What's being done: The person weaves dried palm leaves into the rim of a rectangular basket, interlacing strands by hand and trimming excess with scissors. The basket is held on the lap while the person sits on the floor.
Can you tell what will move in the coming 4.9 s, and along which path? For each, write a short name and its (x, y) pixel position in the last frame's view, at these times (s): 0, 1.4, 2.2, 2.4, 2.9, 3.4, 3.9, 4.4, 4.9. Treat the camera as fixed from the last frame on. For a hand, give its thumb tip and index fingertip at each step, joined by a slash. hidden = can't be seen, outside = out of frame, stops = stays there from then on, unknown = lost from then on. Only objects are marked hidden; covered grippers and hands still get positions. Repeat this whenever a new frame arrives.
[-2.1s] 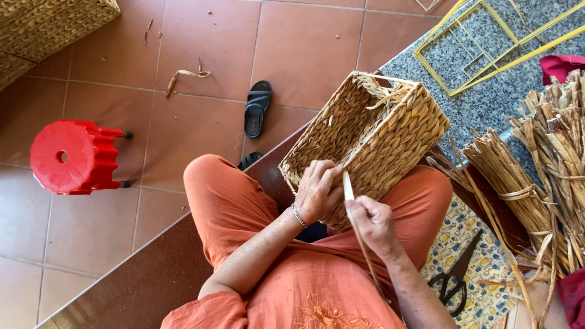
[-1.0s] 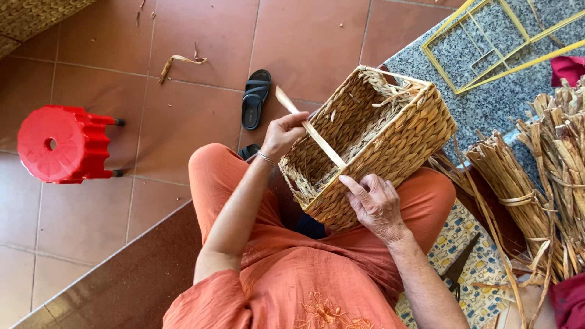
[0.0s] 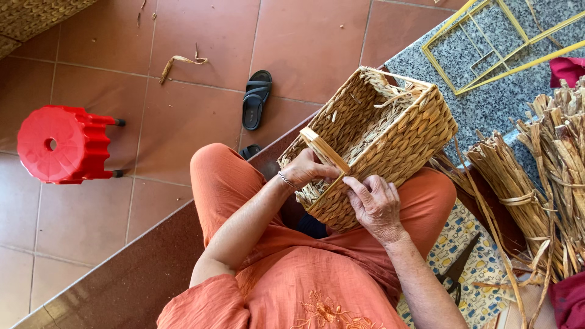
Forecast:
dried palm leaf strand: (320, 146) (354, 197) (365, 222) (366, 224) (362, 232) (318, 158) (308, 138) (307, 144) (316, 154)
left hand: (337, 172)/(338, 164) (340, 175)/(344, 169) (345, 181)/(341, 175) (337, 185)/(339, 175) (344, 188)/(342, 182) (337, 166)/(340, 170) (303, 130)/(286, 113) (290, 126)/(290, 130) (329, 174)/(331, 163)
right hand: (350, 192)/(346, 176) (393, 241)/(392, 245) (353, 205)/(355, 201) (352, 204)/(359, 213) (357, 214)/(357, 229) (348, 177)/(350, 158) (338, 190)/(342, 169) (345, 191)/(340, 178) (345, 190)/(342, 179)

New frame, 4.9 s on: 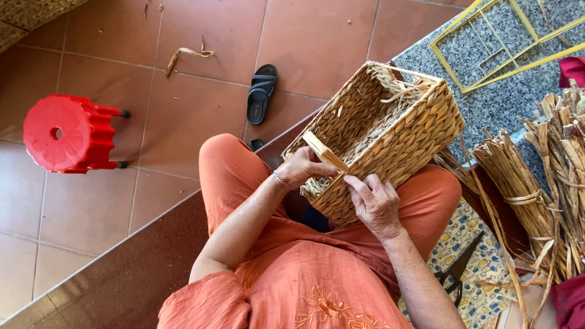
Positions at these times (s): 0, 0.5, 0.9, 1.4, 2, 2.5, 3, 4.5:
dried palm leaf strand: (321, 149) (323, 150) (330, 149) (326, 154) (378, 219) (358, 202) (352, 217) (327, 151)
left hand: (333, 169)/(336, 159) (338, 168)/(340, 161) (344, 172)/(346, 161) (337, 171)/(342, 162) (340, 176)/(343, 172) (340, 181)/(340, 172) (338, 190)/(343, 174) (319, 143)/(328, 157)
right hand: (349, 186)/(347, 175) (347, 182)/(353, 177) (343, 180)/(352, 173) (349, 180)/(352, 184) (417, 267)/(421, 271) (352, 196)/(355, 200) (346, 210)/(351, 219) (350, 177)/(360, 149)

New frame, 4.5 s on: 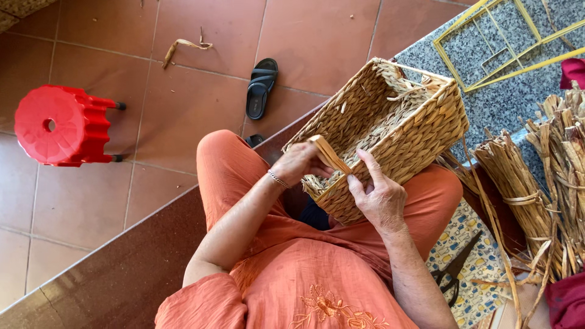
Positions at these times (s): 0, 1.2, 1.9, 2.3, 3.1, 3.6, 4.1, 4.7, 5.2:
dried palm leaf strand: (327, 151) (323, 166) (321, 167) (339, 177) (354, 216) (357, 225) (356, 229) (349, 213) (376, 214)
left hand: (319, 142)/(328, 156) (342, 175)/(341, 167) (343, 171)/(344, 166) (339, 174)/(343, 171) (337, 185)/(340, 170) (342, 180)/(345, 170) (340, 176)/(339, 174) (338, 183)/(338, 167) (359, 165)/(353, 166)
right hand: (351, 177)/(361, 150) (344, 185)/(350, 181) (343, 178)/(347, 183) (362, 206)/(360, 208) (367, 253)/(375, 264) (347, 208)/(346, 214) (349, 215)/(351, 223) (347, 217)/(357, 231) (376, 213)/(376, 229)

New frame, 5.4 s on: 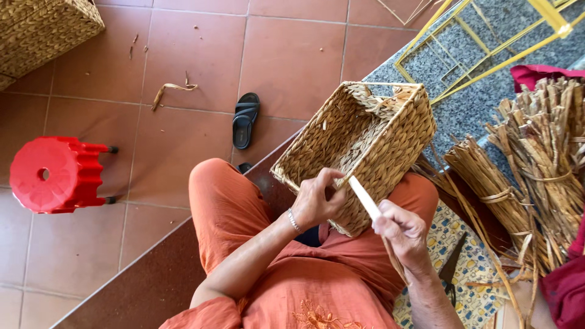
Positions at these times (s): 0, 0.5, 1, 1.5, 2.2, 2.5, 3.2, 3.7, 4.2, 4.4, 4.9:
dried palm leaf strand: (378, 219) (310, 154) (322, 137) (323, 147) (346, 160) (343, 163) (345, 166) (349, 175) (372, 228) (366, 213) (373, 231)
left hand: (342, 188)/(340, 174) (337, 175)/(342, 186) (324, 129)/(326, 127) (309, 147)/(311, 123) (343, 171)/(344, 172) (344, 177)/(346, 172) (347, 187)/(349, 183) (349, 181)/(353, 181) (352, 189)/(354, 180) (351, 183)/(353, 182) (344, 196)/(341, 193)
right hand: (382, 222)/(382, 235) (359, 175)/(355, 162) (366, 171)/(364, 168) (362, 187)/(362, 165) (370, 198)/(365, 187) (368, 200)/(363, 188) (357, 199)/(362, 191) (367, 201)/(364, 204) (393, 268)/(397, 266) (382, 234)/(379, 221) (369, 222)/(372, 238)

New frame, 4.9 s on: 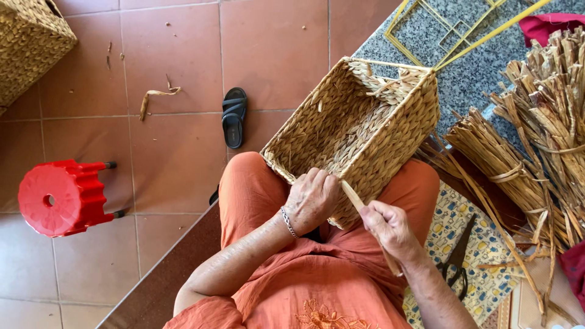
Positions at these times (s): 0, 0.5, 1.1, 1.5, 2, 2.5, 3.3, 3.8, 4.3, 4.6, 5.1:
dried palm leaf strand: (369, 222) (344, 230) (313, 149) (325, 137) (333, 150) (334, 156) (333, 158) (340, 155) (344, 164) (361, 210) (359, 216)
left hand: (335, 189)/(332, 186) (345, 182)/(334, 180) (312, 139)/(297, 114) (319, 145)/(324, 119) (320, 133)/(332, 144) (341, 166)/(344, 156) (339, 171)/(344, 161) (344, 175)/(348, 170) (339, 168)/(348, 157) (335, 181)/(348, 163) (317, 202)/(318, 167)
right hand: (365, 212)/(370, 229) (355, 219)/(348, 233) (348, 179)/(346, 166) (368, 171)/(359, 163) (359, 188)/(359, 176) (368, 187)/(357, 177) (368, 188)/(356, 177) (356, 184)/(357, 180) (357, 188)/(360, 195) (388, 243)/(394, 247) (357, 195)/(352, 210)

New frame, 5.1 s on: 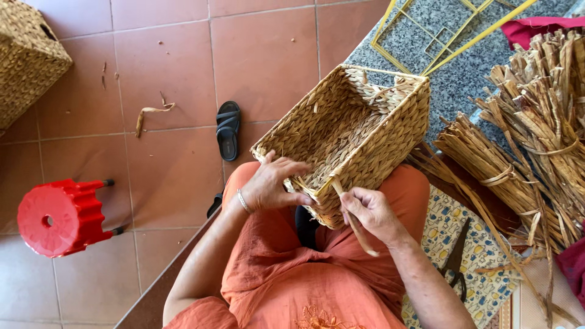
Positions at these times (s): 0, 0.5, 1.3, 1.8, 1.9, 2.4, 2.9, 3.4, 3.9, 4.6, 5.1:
rectangular woven basket: (344, 142) (325, 147) (332, 143) (328, 141) stops
dried palm leaf strand: (352, 218) (379, 223) (367, 233) (312, 162) (310, 153) (313, 160) (328, 166) (335, 173) stops
left hand: (308, 206)/(308, 171) (338, 208)/(320, 189) (345, 217)/(337, 193) (332, 180)/(335, 184) (326, 167)/(333, 177) (307, 166)/(309, 148) (317, 159)/(327, 155) (335, 185)/(333, 172) (339, 191)/(340, 179) (342, 186)/(342, 172) (338, 187)/(340, 173)
right hand: (348, 198)/(345, 212) (368, 199)/(366, 213) (361, 219)/(366, 235) (357, 177)/(345, 170) (350, 178)/(340, 168) (353, 179)/(345, 167) (337, 216)/(349, 190) (337, 215)/(351, 193) (343, 210)/(350, 192) (347, 197)/(350, 188) (350, 194)/(350, 192)

